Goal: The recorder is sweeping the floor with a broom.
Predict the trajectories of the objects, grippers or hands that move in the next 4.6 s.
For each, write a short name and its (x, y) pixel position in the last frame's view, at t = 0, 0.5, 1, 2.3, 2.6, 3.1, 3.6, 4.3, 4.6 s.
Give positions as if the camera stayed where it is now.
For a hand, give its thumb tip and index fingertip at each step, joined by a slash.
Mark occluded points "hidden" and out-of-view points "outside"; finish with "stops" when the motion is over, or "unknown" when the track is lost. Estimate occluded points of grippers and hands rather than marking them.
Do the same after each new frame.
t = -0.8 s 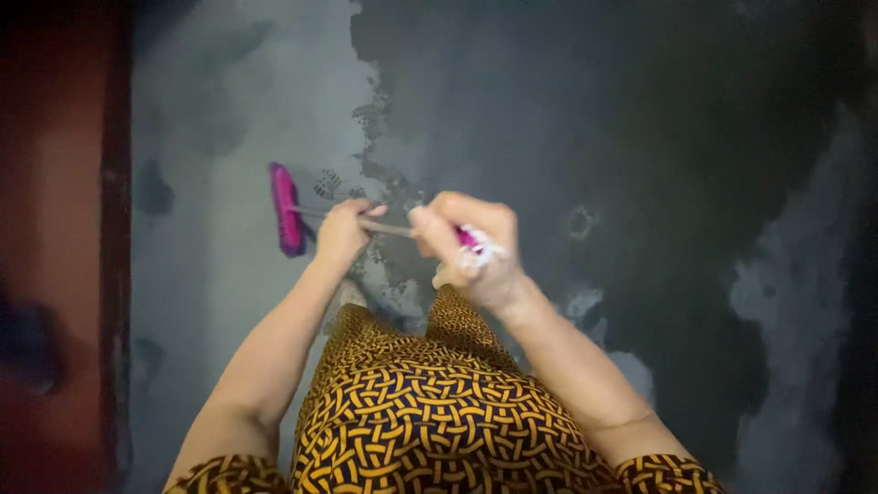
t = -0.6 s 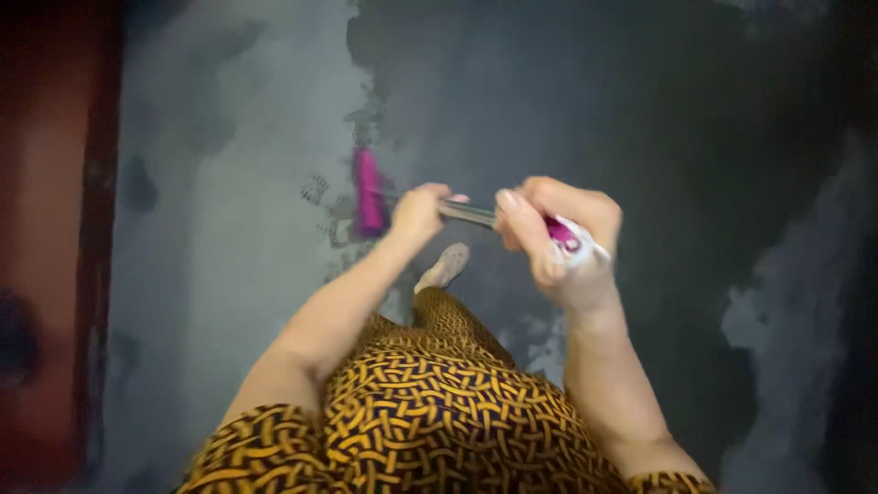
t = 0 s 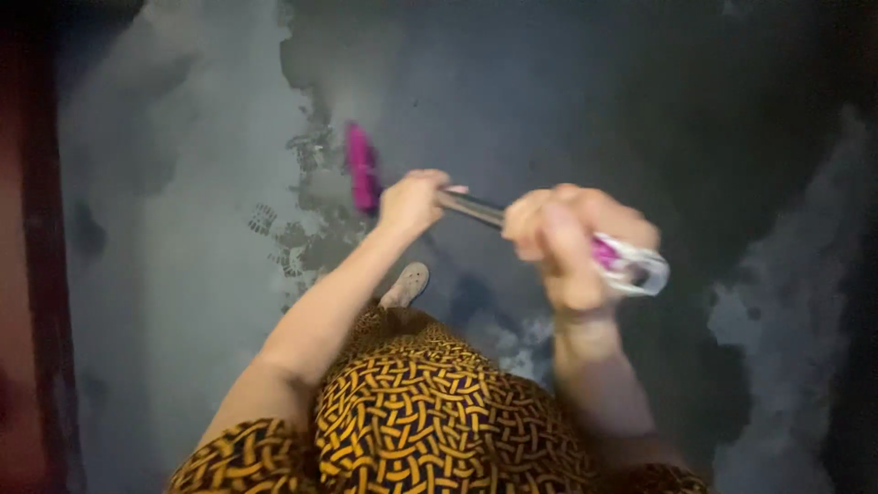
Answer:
pink broom with metal handle: (458, 202) (529, 199) (524, 186) (498, 218) (540, 222) (410, 195) (512, 183) (309, 128) (438, 126)
left hand: (437, 203)/(442, 198) (511, 196)/(514, 185) (507, 182)/(512, 174) (499, 214)/(487, 219) (543, 223)/(545, 217) (403, 194)/(412, 190) (496, 184)/(514, 175) (321, 105)/(309, 110) (438, 131)/(450, 109)
right hand: (549, 206)/(545, 245) (619, 212)/(624, 265) (761, 253)/(746, 281) (636, 232)/(629, 285) (583, 247)/(592, 298) (527, 191)/(517, 224) (573, 177)/(582, 232) (358, 131)/(378, 166) (448, 105)/(455, 145)

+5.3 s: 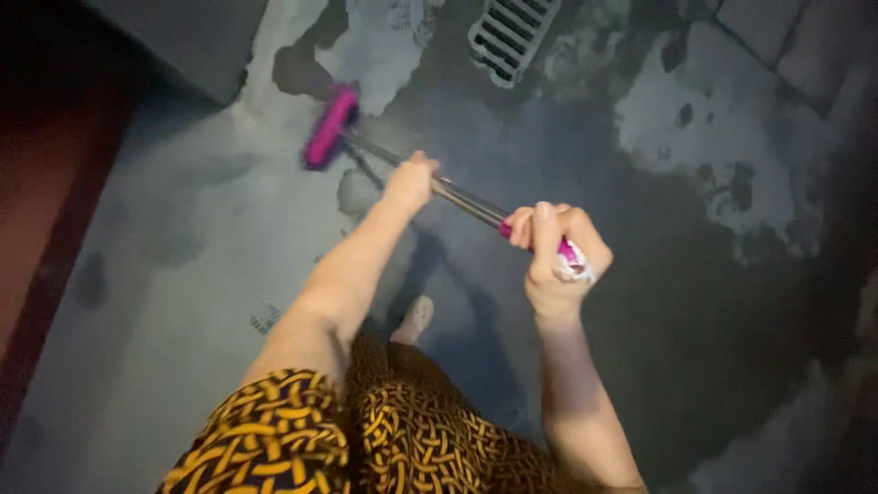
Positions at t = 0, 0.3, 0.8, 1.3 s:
pink broom with metal handle: (444, 189) (565, 226) (472, 163) (580, 215)
left hand: (442, 176)/(434, 169) (548, 224)/(561, 222) (463, 163)/(472, 138) (557, 210)/(580, 203)
right hand: (544, 205)/(539, 235) (663, 236)/(647, 279) (593, 211)/(567, 232) (672, 211)/(660, 252)

